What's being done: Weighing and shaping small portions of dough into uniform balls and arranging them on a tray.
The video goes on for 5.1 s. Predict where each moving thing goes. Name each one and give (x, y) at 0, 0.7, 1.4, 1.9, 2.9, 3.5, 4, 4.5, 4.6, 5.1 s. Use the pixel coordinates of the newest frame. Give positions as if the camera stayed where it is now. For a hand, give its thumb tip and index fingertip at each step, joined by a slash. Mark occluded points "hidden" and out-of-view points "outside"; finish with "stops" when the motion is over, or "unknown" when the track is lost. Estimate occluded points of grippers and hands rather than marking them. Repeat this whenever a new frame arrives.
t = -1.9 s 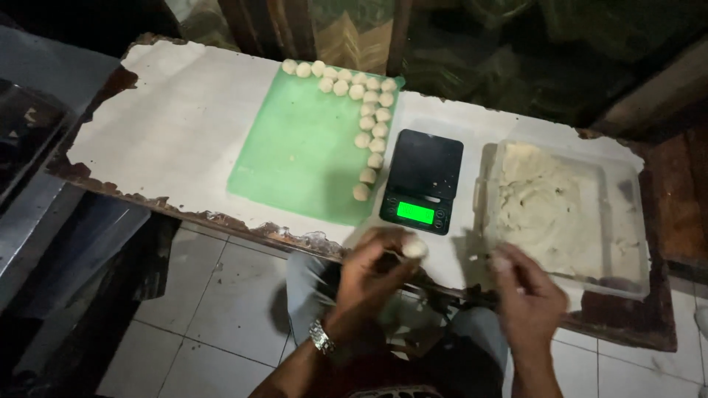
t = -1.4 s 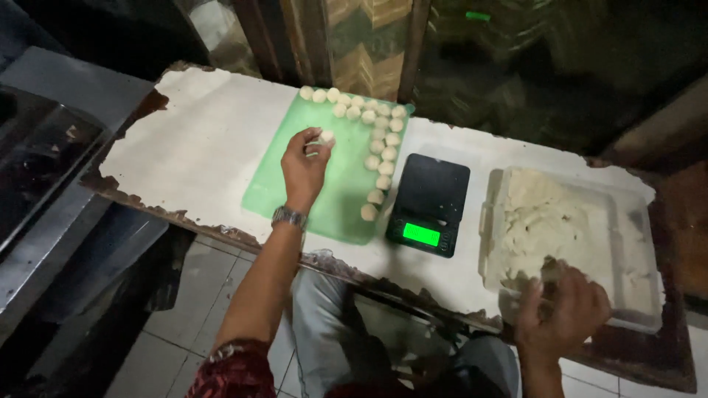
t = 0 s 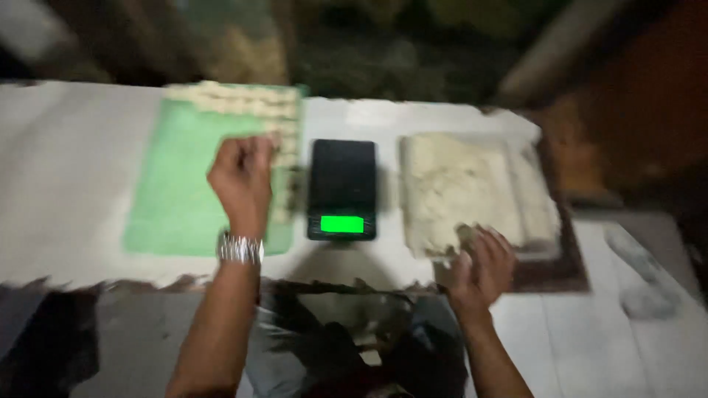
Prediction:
small dough ball: hidden hidden (468, 214) (486, 222) (473, 231) (456, 251) (420, 247) (423, 265) (418, 265) (420, 273)
left hand: (263, 142)/(258, 155) (451, 271)/(458, 266) (451, 266)/(453, 265) (453, 268)/(453, 264) (439, 267)/(449, 263) (463, 287)/(451, 250) (415, 253)/(417, 235) (429, 270)/(432, 253) (423, 265)/(429, 245) (435, 271)/(426, 253)
right hand: (462, 251)/(471, 238) (459, 222)/(463, 189) (459, 227)/(470, 207) (496, 222)/(497, 210) (470, 231)/(479, 228) (450, 258)/(446, 247) (429, 265)/(427, 253) (459, 277)/(435, 266) (451, 283)/(460, 273) (458, 290)/(483, 240)

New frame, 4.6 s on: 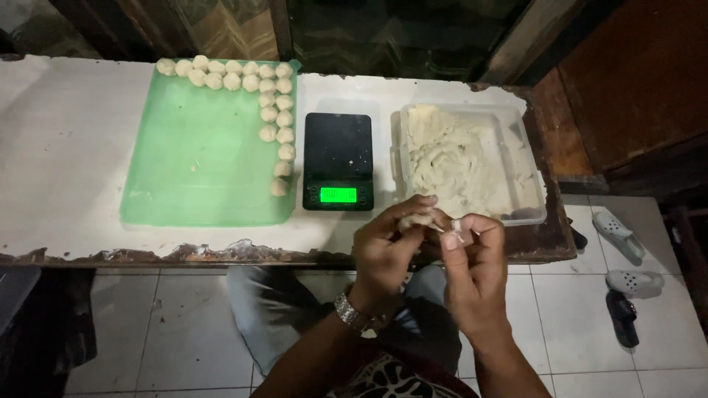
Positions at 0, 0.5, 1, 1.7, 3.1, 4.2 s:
small dough ball: (417, 222) (419, 229) (408, 226) (406, 228) (408, 239) hidden
left hand: (422, 223)/(428, 203) (434, 227)/(426, 208) (415, 215)/(417, 212) (431, 235)/(423, 215) (408, 227)/(414, 214) (475, 250)/(472, 227)
right hand: (449, 238)/(458, 230) (456, 243)/(482, 197) (465, 263)/(503, 219) (492, 286)/(553, 253) (465, 208)/(470, 195) (519, 181)/(526, 171)

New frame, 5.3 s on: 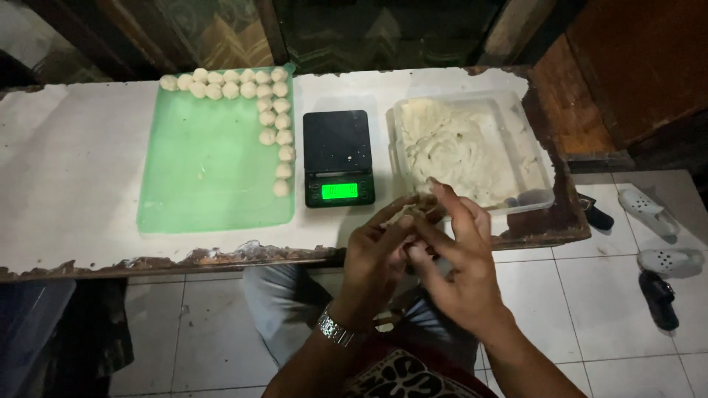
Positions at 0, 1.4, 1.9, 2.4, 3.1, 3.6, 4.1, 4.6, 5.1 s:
small dough ball: (407, 216) hidden hidden hidden hidden (376, 247) (355, 240) (362, 241) (361, 245)
left hand: (410, 220)/(419, 198) (367, 205)/(393, 182) (404, 252)/(401, 226) (351, 228)/(397, 205) (339, 217)/(354, 185) (387, 248)/(381, 222) (357, 242)/(354, 201) (361, 254)/(357, 225) (362, 259)/(352, 230)
right hand: (414, 247)/(409, 217) (390, 251)/(393, 206) (377, 239)/(379, 186) (361, 231)/(366, 181) (340, 270)/(311, 225) (372, 225)/(374, 177) (373, 242)/(368, 217) (380, 236)/(367, 234) (381, 234)/(376, 242)

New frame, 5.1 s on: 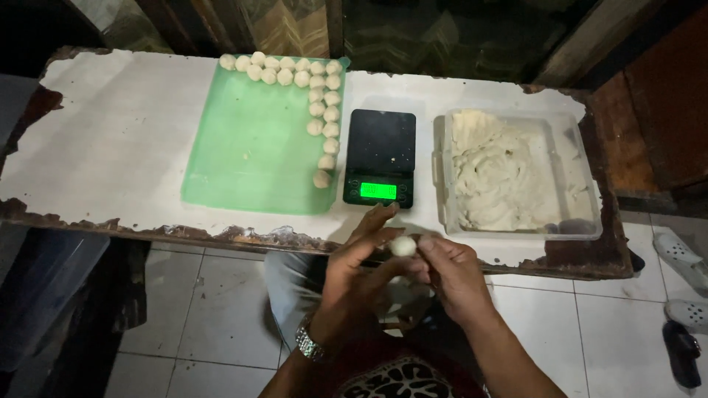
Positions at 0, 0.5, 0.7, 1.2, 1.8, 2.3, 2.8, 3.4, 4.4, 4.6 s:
small dough ball: (403, 247) (408, 244) (401, 238) (389, 142) (383, 142) (383, 142) (383, 142) (383, 142) (380, 137) (381, 127)
left hand: (407, 261)/(402, 230) (412, 265)/(408, 227) (400, 238)/(401, 212) (394, 148)/(391, 129) (363, 136)/(364, 133) (279, 205)/(288, 221) (290, 204)/(289, 200) (283, 207)/(284, 197) stops
right hand: (424, 239)/(416, 247) (412, 247)/(403, 228) (438, 241)/(427, 225) (542, 233)/(546, 225) (528, 239)/(542, 230) (518, 245)/(539, 230) (518, 244)/(536, 228) (540, 227)/(548, 217) (374, 142)/(379, 129) (379, 124)/(381, 120)

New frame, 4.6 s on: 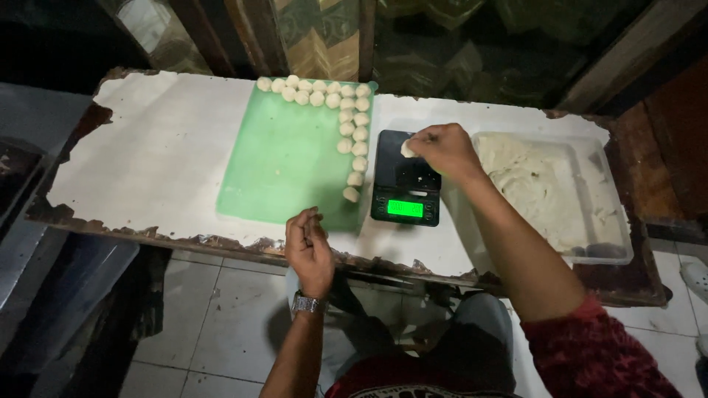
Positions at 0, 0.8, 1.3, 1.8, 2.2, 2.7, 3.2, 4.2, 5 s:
small dough ball: (409, 148) hidden hidden hidden (369, 264) (385, 256) (377, 264) (382, 273) (314, 218)
left hand: (311, 223)/(314, 211) (386, 276)/(400, 255) (349, 240)/(379, 228) (367, 258)/(394, 240) (360, 246)/(373, 243) (369, 272)/(348, 224) (371, 280)/(367, 240) (388, 298)/(367, 256) (325, 224)/(309, 205)
right hand: (407, 145)/(409, 141) (389, 263)/(376, 236) (360, 301)/(341, 256) (354, 297)/(337, 257) (408, 246)/(411, 210) (390, 275)/(392, 241) (394, 276)/(389, 250) (398, 276)/(395, 254) (578, 266)/(617, 259)

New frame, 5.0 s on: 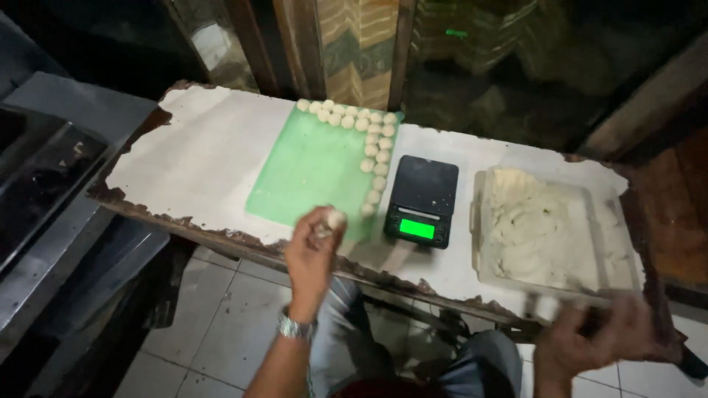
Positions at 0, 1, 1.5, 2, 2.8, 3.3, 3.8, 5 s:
small dough ball: (333, 219) (301, 113) (311, 112) (328, 110) stops
left hand: (341, 227)/(329, 208) (305, 117)/(308, 110) (308, 116)/(308, 108) (357, 148)/(351, 149) (515, 289)/(527, 278) (512, 282)/(524, 275) (514, 279)/(516, 273) (506, 287)/(522, 275)
right hand: (577, 294)/(616, 291) (592, 286)/(622, 278) (597, 283)/(622, 278) (612, 291)/(639, 286) (536, 236)/(528, 240) (553, 237)/(562, 224) (566, 242)/(571, 226) (552, 269)/(553, 251)

